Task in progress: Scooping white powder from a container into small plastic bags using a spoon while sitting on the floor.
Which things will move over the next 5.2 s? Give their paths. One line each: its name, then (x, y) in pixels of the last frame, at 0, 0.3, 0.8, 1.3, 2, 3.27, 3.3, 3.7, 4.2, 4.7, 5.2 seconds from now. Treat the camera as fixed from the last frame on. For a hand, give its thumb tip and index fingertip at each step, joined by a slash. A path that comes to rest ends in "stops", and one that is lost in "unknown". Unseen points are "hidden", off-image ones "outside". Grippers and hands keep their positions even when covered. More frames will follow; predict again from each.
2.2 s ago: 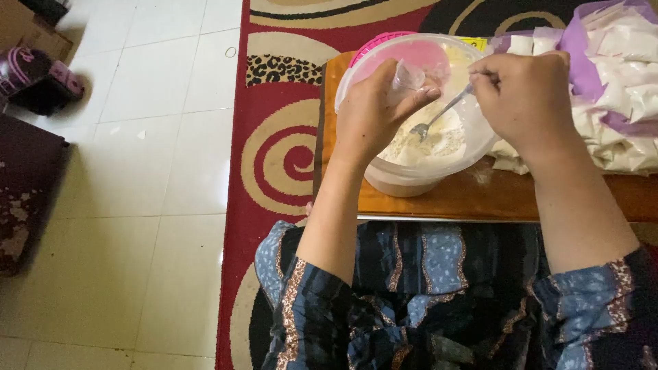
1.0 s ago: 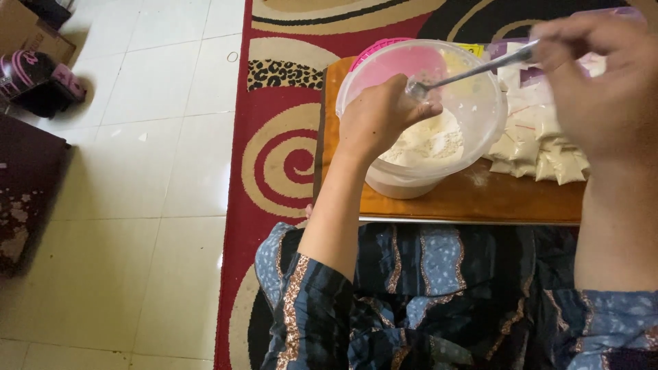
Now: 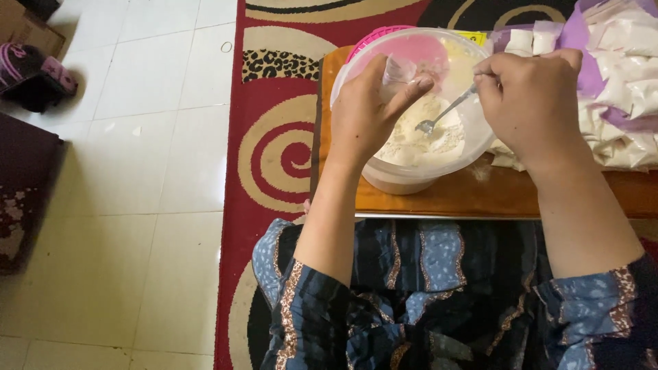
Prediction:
long metal spoon: (465, 96) (472, 91) (526, 47) (495, 62) (486, 89) (529, 64) (529, 64) (530, 53) (475, 84) (522, 64) (477, 107)
small clear plastic bag: (397, 78) (397, 78) (416, 88) (418, 89) (386, 73) (405, 81) (406, 80) (417, 86) (415, 86) (406, 79) (407, 82)
left hand: (430, 82)/(396, 83) (430, 83)/(397, 78) (439, 114)/(399, 97) (441, 119)/(407, 98) (416, 77)/(396, 69) (434, 100)/(394, 62) (435, 100)/(393, 62) (438, 111)/(406, 86) (436, 112)/(403, 97) (425, 83)/(407, 89) (436, 95)/(400, 72)
right hand: (485, 70)/(479, 71) (515, 63)/(512, 54) (624, 7)/outside (574, 30)/(582, 14) (529, 53)/(519, 55) (607, 32)/(616, 17) (609, 29)/(618, 16) (635, 14)/(633, 4) (520, 66)/(522, 73) (575, 49)/(572, 40) (501, 77)/(495, 76)

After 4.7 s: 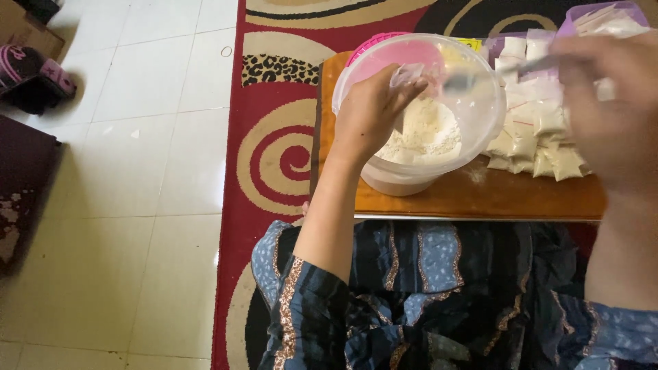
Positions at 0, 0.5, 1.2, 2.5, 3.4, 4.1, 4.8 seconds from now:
long metal spoon: (516, 68) (474, 109) (516, 79) (471, 93) (460, 105) (515, 82) (521, 70)
left hand: (424, 84)/(407, 90) (435, 96)/(400, 74) (434, 99)/(399, 75) (435, 108)/(401, 100) (430, 91)/(397, 59) (432, 93)/(395, 67) (435, 111)/(404, 91)
right hand: (565, 53)/(562, 45) (496, 81)/(491, 80) (583, 52)/(583, 40) (520, 95)/(516, 88) (478, 86)/(474, 83) (589, 54)/(590, 45) (617, 34)/(615, 31)

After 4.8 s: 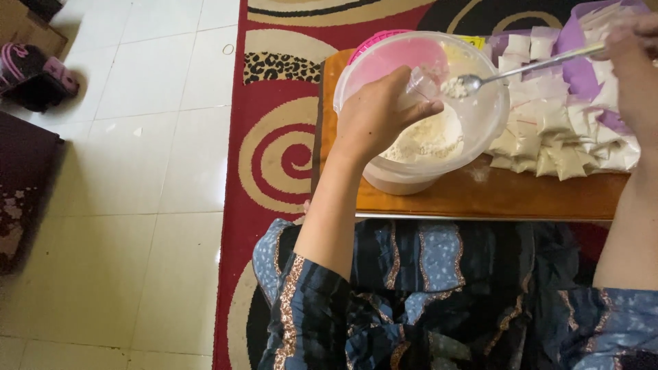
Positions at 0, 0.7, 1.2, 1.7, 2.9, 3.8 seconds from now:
long metal spoon: (526, 68) (488, 82) (478, 77) (462, 93) (527, 76) (478, 87)
small clear plastic bag: (418, 87) (417, 83) (407, 78) (406, 76) (413, 81) (416, 82)
left hand: (439, 109)/(408, 89) (439, 100)/(410, 88) (433, 88)/(406, 87) (436, 86)/(403, 85) (440, 94)/(404, 84) (441, 103)/(403, 94)
right hand: (624, 32)/(622, 28) (546, 87)/(550, 78) (494, 53)/(490, 64) (486, 61)/(481, 58) (606, 43)/(612, 29) (530, 88)/(537, 79)

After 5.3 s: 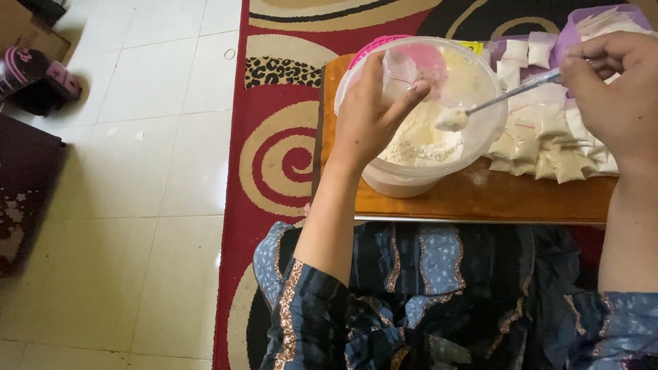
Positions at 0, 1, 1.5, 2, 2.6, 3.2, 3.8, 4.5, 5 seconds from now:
long metal spoon: (512, 94) (524, 84) (528, 80) (512, 68) (492, 81) (457, 95) (492, 90) (513, 82) (522, 70)
small clear plastic bag: (397, 74) (413, 84) (417, 87) (421, 99) (414, 89) (407, 79) (407, 79) (411, 85) (416, 89)
left hand: (427, 88)/(396, 55) (436, 99)/(401, 93) (439, 104)/(402, 101) (439, 124)/(408, 106) (434, 106)/(411, 88) (430, 94)/(404, 83) (431, 93)/(404, 72) (435, 98)/(404, 88) (442, 112)/(405, 94)
right hand: (574, 64)/(573, 53) (604, 48)/(603, 40) (615, 43)/(616, 38) (612, 21)/(603, 22) (558, 93)/(558, 76) (467, 84)/(467, 80) (548, 59)/(550, 49) (589, 50)/(594, 38) (617, 33)/(618, 24)

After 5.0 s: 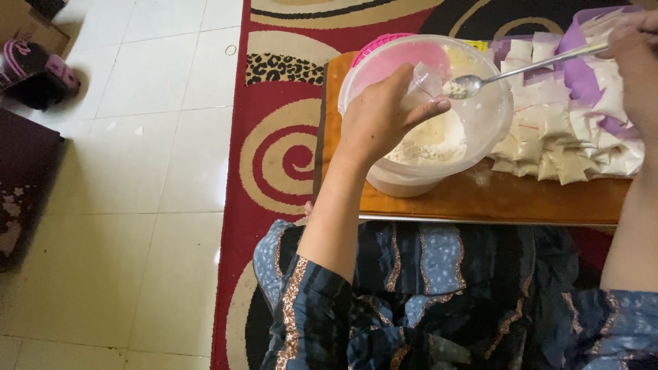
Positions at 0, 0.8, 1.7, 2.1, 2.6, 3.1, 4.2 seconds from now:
long metal spoon: (528, 68) (489, 75) (469, 114) (511, 84) (537, 76) (535, 46) (492, 92)
small clear plastic bag: (423, 84) (420, 83) (416, 82) (417, 82) (420, 81) (424, 99) (422, 90)
left hand: (449, 108)/(411, 89) (444, 102)/(412, 91) (440, 96)/(409, 85) (443, 96)/(406, 90) (444, 99)/(409, 87) (438, 120)/(415, 90) (441, 104)/(413, 90)
right hand: (625, 31)/(627, 22) (549, 65)/(559, 54) (501, 85)/(501, 79) (588, 53)/(589, 43) (612, 46)/(624, 31) outside (555, 100)/(555, 109)

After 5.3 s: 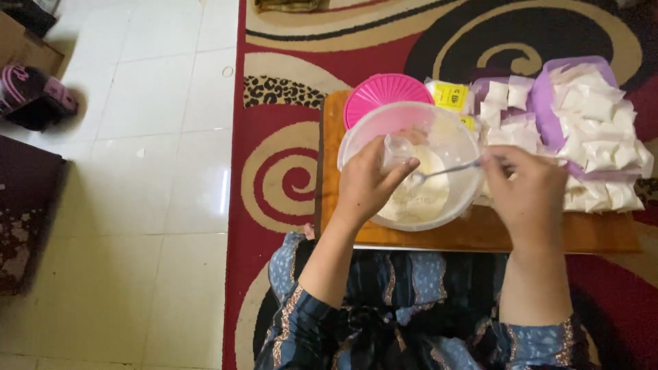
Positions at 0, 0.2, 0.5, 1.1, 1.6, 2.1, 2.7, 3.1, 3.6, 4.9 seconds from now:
long metal spoon: (458, 168) (482, 157) (493, 158) (507, 157) (470, 172) (481, 182) (459, 157) (445, 166) (478, 160) (474, 180)
small clear plastic bag: (397, 152) (396, 151) (397, 155) (412, 172) (412, 171) (410, 166) (399, 155) (399, 157) (407, 160) (409, 164)
left hand: (414, 162)/(392, 146) (415, 163)/(393, 146) (416, 164)/(393, 154) (422, 189)/(399, 172) (425, 189)/(401, 174) (423, 180)/(403, 167) (413, 166)/(401, 148) (420, 173)/(399, 146) (424, 177)/(397, 161) (427, 184)/(400, 168)
right hand: (487, 158)/(489, 145) (516, 151)/(520, 142) (548, 148)/(556, 140) (590, 144)/(595, 137) (514, 165)/(524, 163) (539, 197)/(551, 204) (484, 153)/(479, 148) (468, 155)/(469, 148) (526, 145)/(529, 141) (533, 205)/(544, 200)

